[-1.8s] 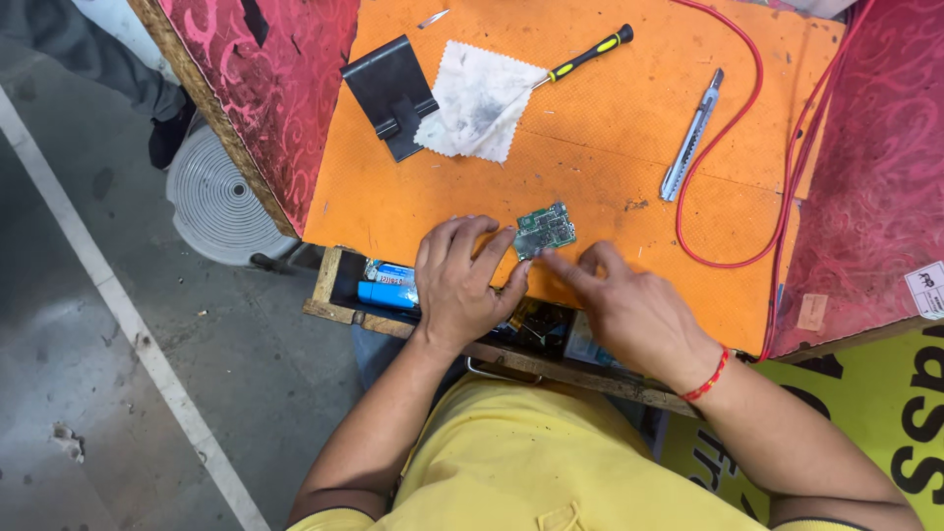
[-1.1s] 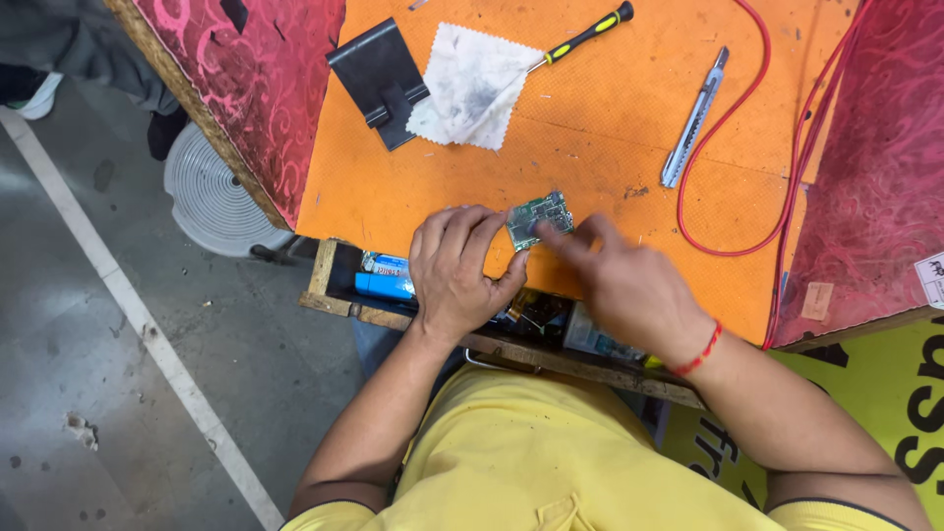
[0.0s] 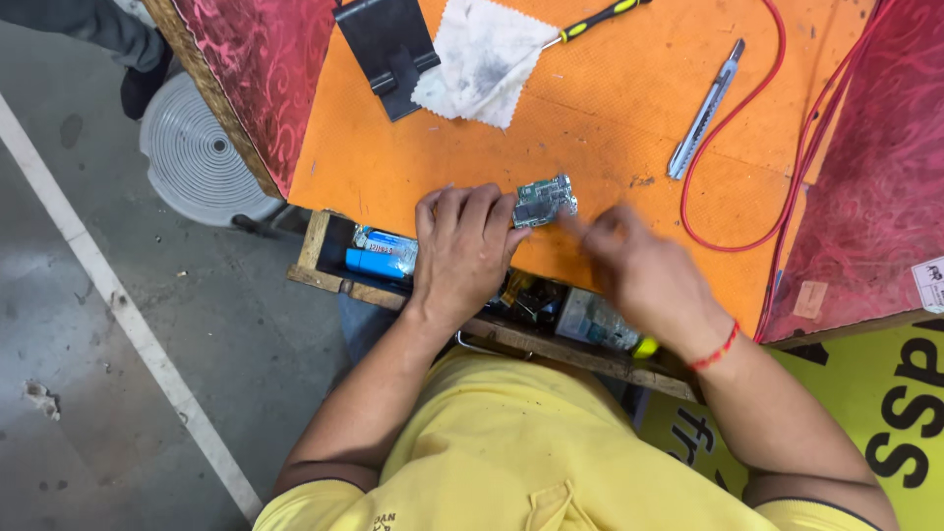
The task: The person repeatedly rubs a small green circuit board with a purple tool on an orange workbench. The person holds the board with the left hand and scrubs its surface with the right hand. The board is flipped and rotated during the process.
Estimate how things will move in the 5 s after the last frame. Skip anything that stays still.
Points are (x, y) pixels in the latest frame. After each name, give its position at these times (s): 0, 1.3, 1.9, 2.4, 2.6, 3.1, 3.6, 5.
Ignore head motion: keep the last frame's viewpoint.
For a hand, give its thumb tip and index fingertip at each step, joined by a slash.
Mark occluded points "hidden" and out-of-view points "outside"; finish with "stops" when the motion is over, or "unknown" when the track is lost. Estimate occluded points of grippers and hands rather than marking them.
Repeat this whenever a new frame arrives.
small green circuit board: (543, 202) (550, 200) (546, 206) (537, 218) (540, 214) (543, 214) (543, 212) (548, 228)
purple cleaning brush: (565, 217) (544, 226) (584, 177) (569, 205) (574, 188) (570, 210) (568, 225) (581, 208)
left hand: (526, 237)/(509, 204) (520, 239)/(517, 234) (522, 240)/(511, 202) (525, 246)/(509, 208) (518, 254)/(504, 213) (528, 244)/(507, 207) (524, 243)/(505, 205) (529, 256)/(511, 221)
right hand: (602, 257)/(570, 209) (598, 264)/(558, 213) (617, 245)/(589, 195) (609, 276)/(565, 225) (610, 261)/(577, 211) (606, 273)/(566, 224) (605, 270)/(563, 224) (618, 267)/(590, 209)

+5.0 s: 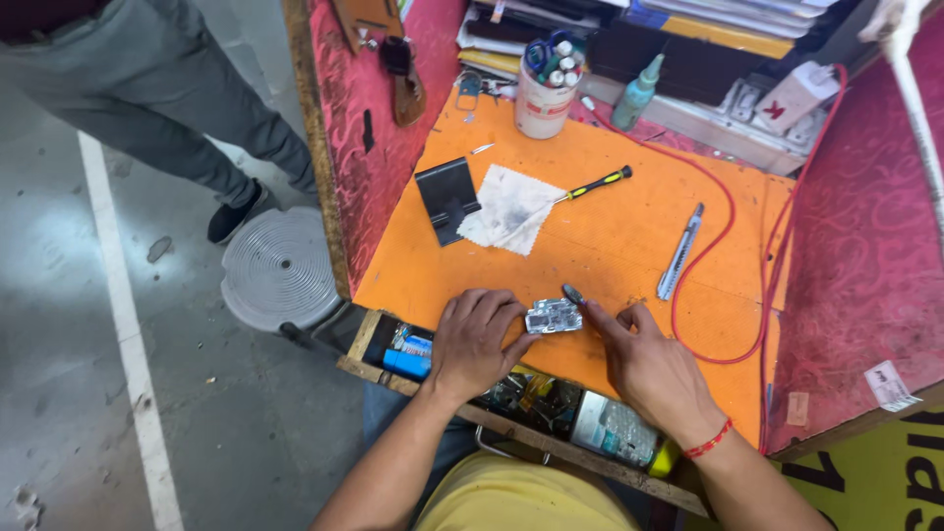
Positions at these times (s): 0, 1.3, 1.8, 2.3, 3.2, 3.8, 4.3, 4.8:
purple cleaning brush: (580, 302) (558, 328) (561, 321) (572, 303) (563, 325) (554, 332) stops
right hand: (613, 354)/(587, 304) (606, 366)/(567, 330) (597, 366)/(565, 323) (606, 355)/(580, 308) (607, 362)/(575, 320) (599, 366)/(556, 332) (596, 373)/(556, 330) (599, 366)/(565, 323)

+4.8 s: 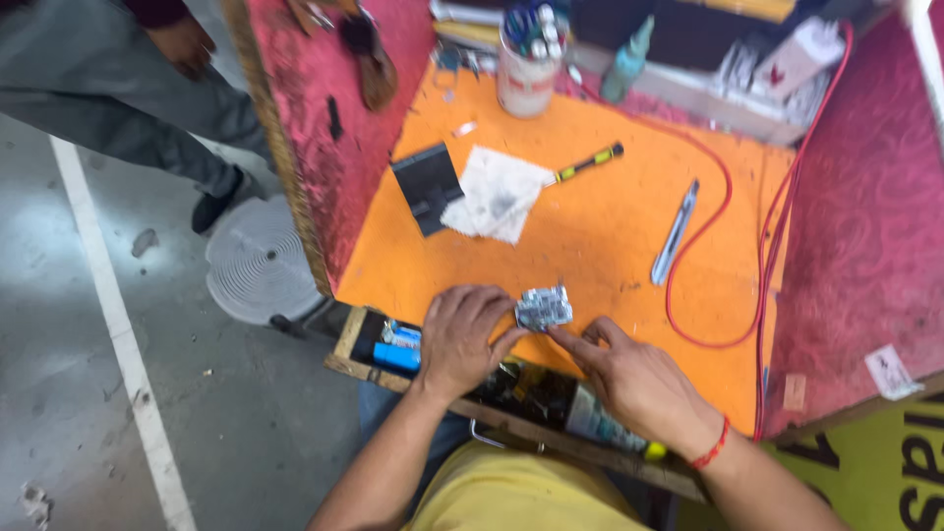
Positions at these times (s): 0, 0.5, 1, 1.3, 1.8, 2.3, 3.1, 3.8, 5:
purple cleaning brush: (543, 327) (551, 330) (556, 331) (563, 309) (574, 292) (571, 287) (574, 313) (566, 311) (566, 292)
right hand: (594, 359)/(558, 317) (593, 367)/(562, 321) (591, 367)/(561, 318) (595, 376)/(564, 320) (601, 355)/(576, 308) (597, 344)/(572, 302) (602, 360)/(573, 312) (595, 344)/(567, 304) (597, 359)/(567, 312)

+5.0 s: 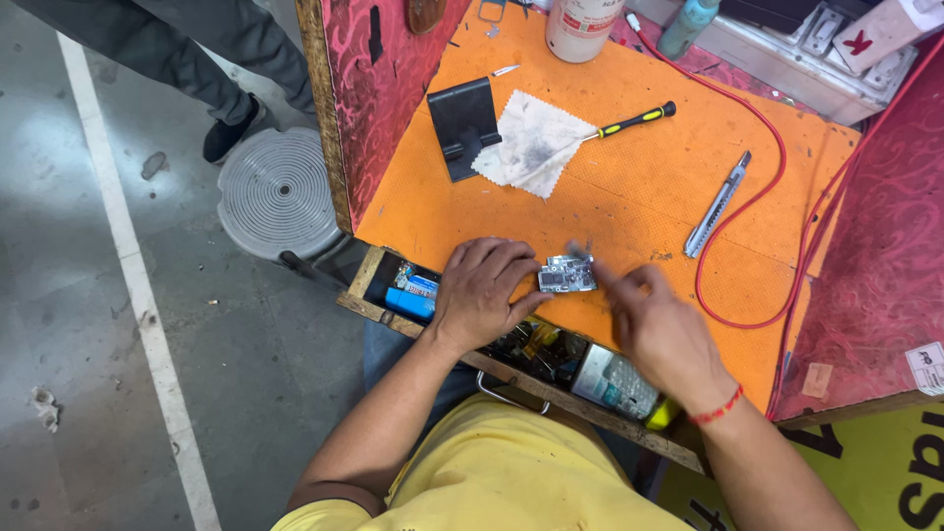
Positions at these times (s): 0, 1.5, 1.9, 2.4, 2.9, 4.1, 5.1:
purple cleaning brush: (590, 261) (581, 279) (575, 299) (579, 287) (586, 282) (598, 262) (592, 277)
right hand: (612, 333)/(588, 282) (608, 333)/(586, 285) (608, 336)/(587, 286) (612, 330)/(589, 282) (611, 323)/(589, 279) stops

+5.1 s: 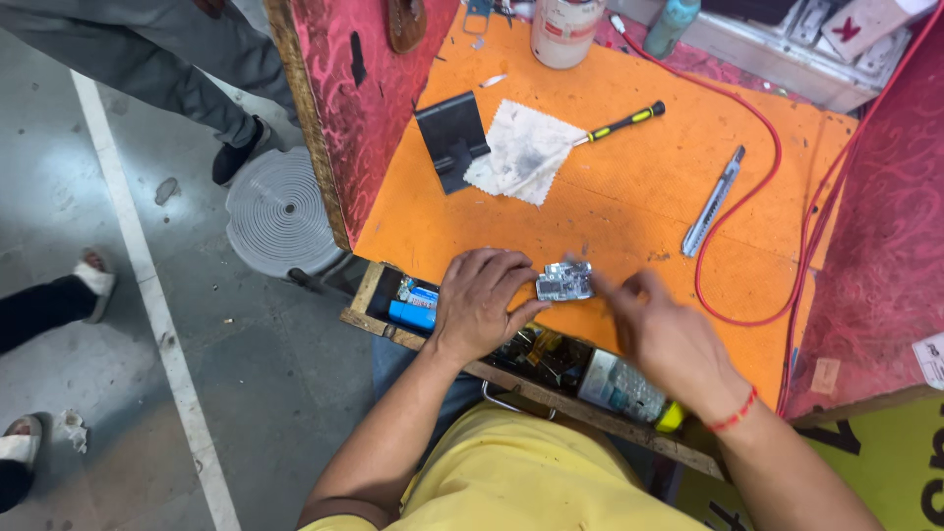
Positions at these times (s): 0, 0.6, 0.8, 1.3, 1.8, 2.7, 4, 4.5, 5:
purple cleaning brush: (592, 279) (561, 297) (579, 298) (571, 293) (571, 300) (586, 294) (578, 287) (594, 297) (594, 283)
left hand: (550, 306)/(534, 275) (549, 305)/(533, 273) (548, 305)/(533, 273) (548, 304)/(533, 272) (549, 304)/(534, 268) (543, 300)/(532, 270) (540, 308)/(533, 272) (543, 316)/(537, 281) (543, 318)/(540, 301)
right hand: (615, 319)/(589, 273) (607, 334)/(578, 288) (614, 335)/(585, 284) (613, 332)/(585, 284) (617, 335)/(586, 285) (618, 330)/(590, 281) (622, 346)/(582, 290) (618, 357)/(587, 296) (624, 346)/(595, 292)

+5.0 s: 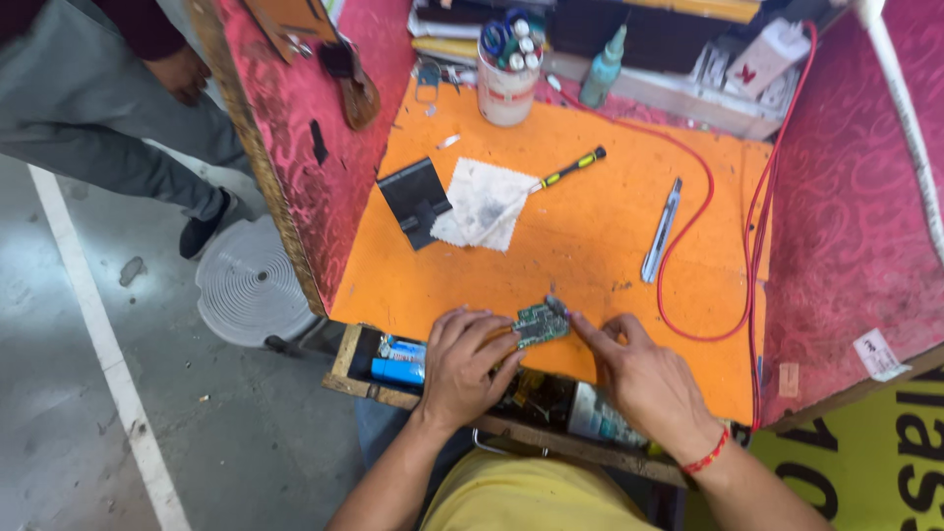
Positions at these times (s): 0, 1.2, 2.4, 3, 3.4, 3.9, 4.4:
purple cleaning brush: (565, 313) (540, 343) (544, 343) (570, 300) (556, 346) (565, 324) (553, 327)
left hand: (520, 354)/(514, 338) (527, 345)/(510, 319) (531, 345)/(512, 321) (534, 352)/(509, 327) (531, 354)/(511, 316) (525, 344)/(514, 315) (544, 338)/(522, 311)
right hand: (601, 371)/(566, 321) (592, 377)/(558, 327) (602, 393)/(554, 335) (602, 362)/(575, 308) (608, 403)/(568, 350) (605, 384)/(572, 335) (592, 369)/(564, 323)

